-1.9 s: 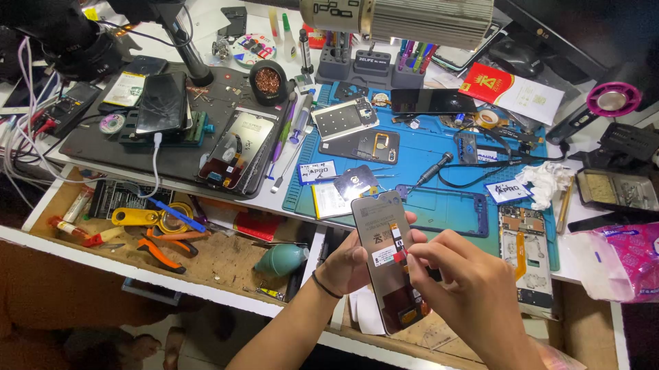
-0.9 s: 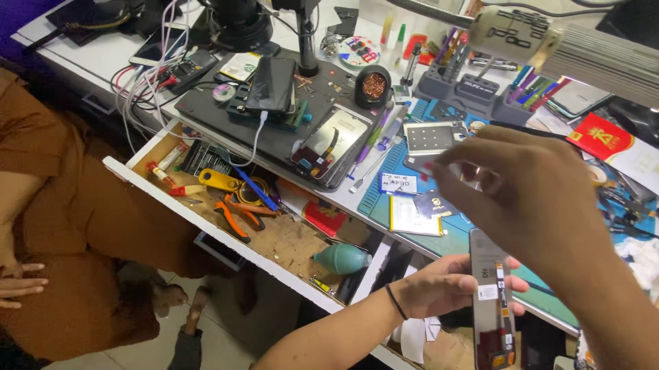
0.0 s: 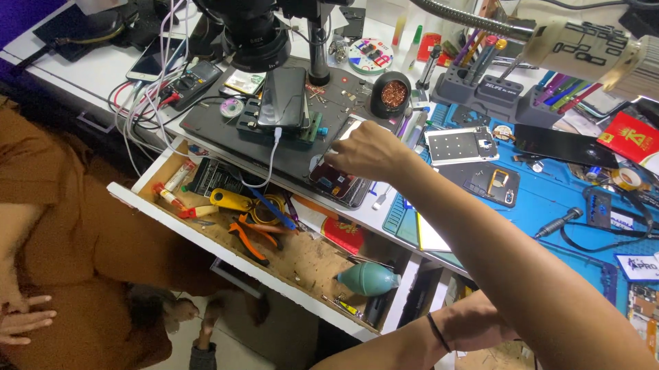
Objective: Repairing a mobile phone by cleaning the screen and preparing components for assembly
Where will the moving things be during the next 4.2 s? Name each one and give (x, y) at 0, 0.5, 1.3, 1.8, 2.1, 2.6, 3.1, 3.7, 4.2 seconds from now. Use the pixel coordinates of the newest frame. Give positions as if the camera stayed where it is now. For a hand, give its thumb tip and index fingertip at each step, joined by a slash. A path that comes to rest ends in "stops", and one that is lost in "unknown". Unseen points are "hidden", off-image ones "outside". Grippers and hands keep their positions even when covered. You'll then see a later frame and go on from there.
replacement phone screen with flex cable: (550, 324) (550, 321) (538, 318) (541, 318) (548, 321) (566, 332) outside outside (535, 331)
phone chassis with circuit board and orange ribbon: (644, 313) (644, 313) (644, 313) (644, 313) outside outside outside outside outside
left hand: (522, 317)/(545, 307) (529, 314)/(572, 297) (527, 305)/(551, 275) (527, 306)/(552, 273) (533, 308)/(561, 273) (566, 334)/(576, 287) outside outside (533, 309)/(546, 294)
right hand: (341, 161)/(344, 154) (398, 136)/(380, 103) outside (637, 360)/outside (645, 366)/outside outside outside outside outside

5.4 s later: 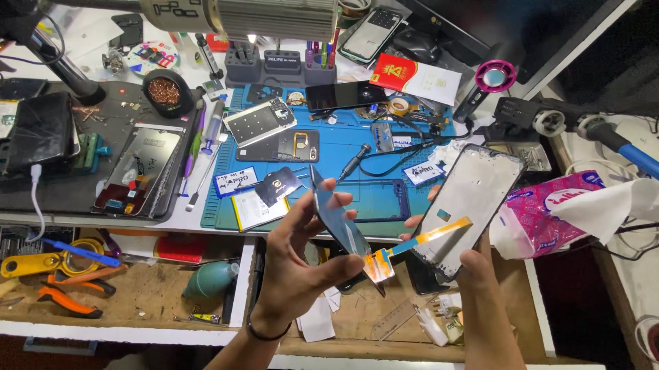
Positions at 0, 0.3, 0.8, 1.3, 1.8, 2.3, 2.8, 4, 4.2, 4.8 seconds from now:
replacement phone screen with flex cable: (345, 228) (353, 230) (376, 225) (394, 213) (403, 216) (386, 204) (360, 184) (268, 146) (158, 164) (126, 203)
phone chassis with circuit board and orange ribbon: (465, 211) (472, 213) (473, 212) (461, 211) (456, 214) (438, 210) (432, 207) (443, 204) (448, 202) (448, 202)
left hand: (360, 263)/(333, 185) (377, 269)/(333, 184) (387, 260)/(349, 177) (415, 240)/(397, 173) (419, 241)/(400, 173) (396, 223)/(374, 164) (367, 196)/(341, 149) (249, 156)/(246, 114) (124, 167)/(169, 140) (90, 196)/(148, 170)
right hand: (464, 251)/(437, 193) (465, 258)/(447, 195) (461, 262)/(450, 194) (446, 263)/(453, 193) (447, 270)/(459, 186) (427, 257)/(445, 180) (419, 264)/(444, 182) (436, 251)/(458, 176) (439, 247)/(461, 179) (439, 244)/(457, 179)

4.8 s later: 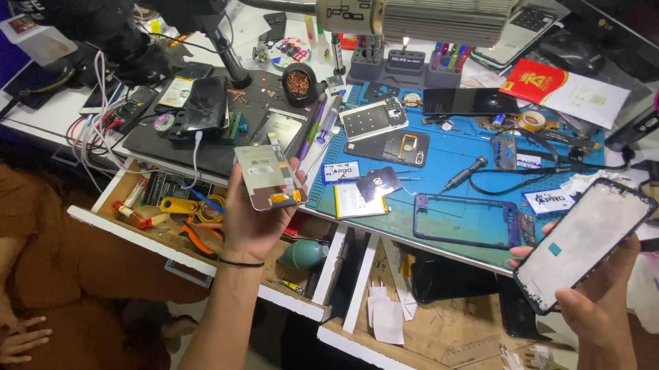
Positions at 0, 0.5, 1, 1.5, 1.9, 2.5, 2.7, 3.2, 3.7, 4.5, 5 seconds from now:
replacement phone screen with flex cable: (269, 177) (339, 183) (363, 187) (364, 184) (367, 183) (365, 188) stops
phone chassis with circuit board and orange ribbon: (584, 245) (590, 248) (588, 249) (588, 252) (587, 249) (588, 250) (589, 254) (583, 253) (602, 257) (624, 292) (607, 303)
left hand: (238, 165)/(278, 151) (325, 167)/(348, 169) (353, 174)/(369, 180) (357, 165)/(362, 166) (363, 165)/(350, 178) (361, 162)/(358, 167) (373, 158)/(375, 142) (504, 231)/(499, 215) (515, 238)/(500, 247) (499, 271)/(492, 283) (485, 264)/(487, 294)
right hand: (560, 291)/(604, 221) (564, 294)/(612, 221) (563, 296)/(611, 224) (562, 298)/(612, 223) (563, 297)/(610, 225) (562, 296)/(612, 223) (566, 304)/(617, 223) (563, 305)/(621, 228) (597, 312)/(619, 231) (651, 355)/(583, 252) (651, 362)/(557, 266)

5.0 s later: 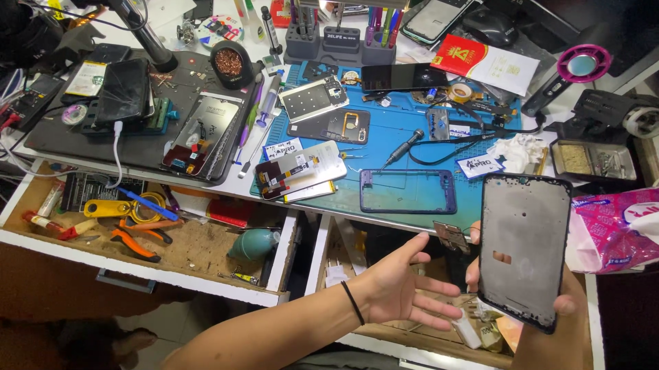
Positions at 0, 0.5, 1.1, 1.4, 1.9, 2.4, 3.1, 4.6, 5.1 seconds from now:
phone chassis with circuit board and orange ribbon: (523, 250) (511, 262) (511, 263) (515, 265) (514, 265) (505, 266) (450, 254) (449, 214) (444, 211)
left hand: (427, 231)/(432, 259) (427, 219)/(439, 252) (430, 223)/(442, 248) (431, 227)/(444, 247) (429, 225)/(439, 241) (417, 214)/(410, 186) (420, 201)/(427, 156) (467, 190)/(479, 152) (444, 193)/(449, 156)
right hand: (557, 295)/(484, 224) (559, 313)/(481, 236) (562, 316)/(479, 240) (571, 313)/(483, 239) (564, 306)/(486, 236) (557, 322)/(480, 233) (463, 309)/(451, 226) (436, 255)/(490, 177) (425, 253)/(484, 177)

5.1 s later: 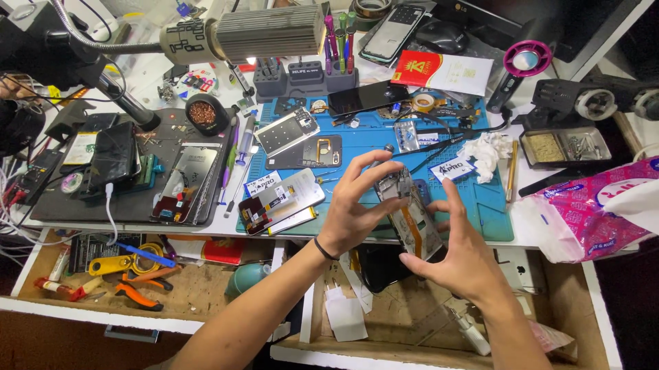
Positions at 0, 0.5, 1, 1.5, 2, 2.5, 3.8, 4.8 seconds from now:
phone chassis with circuit board and orange ribbon: (411, 218) (409, 216) (405, 215) (404, 215) (402, 216) (403, 216) (383, 263) (394, 282)
left hand: (404, 202)/(399, 167) (395, 207)/(385, 177) (393, 206)/(379, 179) (391, 206)/(372, 182) (388, 205)/(371, 184) (389, 209)/(352, 173) (361, 273)/(369, 247) (375, 256)/(370, 218)
right hand: (405, 262)/(446, 180) (401, 261)/(444, 183) (400, 261)/(444, 184) (395, 258)/(436, 185) (394, 259)/(432, 188) (393, 258)/(434, 188) (415, 251)/(381, 218) (423, 232)/(379, 219)

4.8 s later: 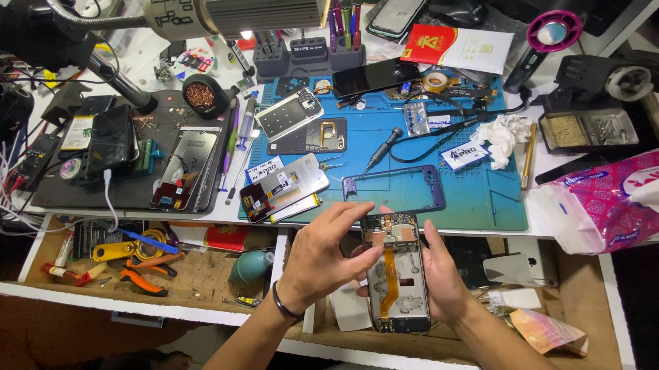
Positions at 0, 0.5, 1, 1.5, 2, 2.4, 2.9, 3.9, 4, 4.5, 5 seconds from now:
left hand: (376, 246)/(372, 206) (376, 248)/(369, 215) (372, 255)/(364, 214) (359, 250)/(358, 218) (372, 257)/(351, 209) (375, 257)/(355, 212) (375, 252)/(361, 227) (364, 249)/(361, 224) (354, 243)/(363, 226) (353, 239)/(362, 234) (348, 236)/(352, 236)
right hand: (427, 221)/(381, 207) (422, 225)/(382, 207) (400, 242)/(378, 212) (398, 243)/(376, 213) (415, 231)/(379, 213) (413, 229)/(375, 214) (413, 230)/(372, 216) stops

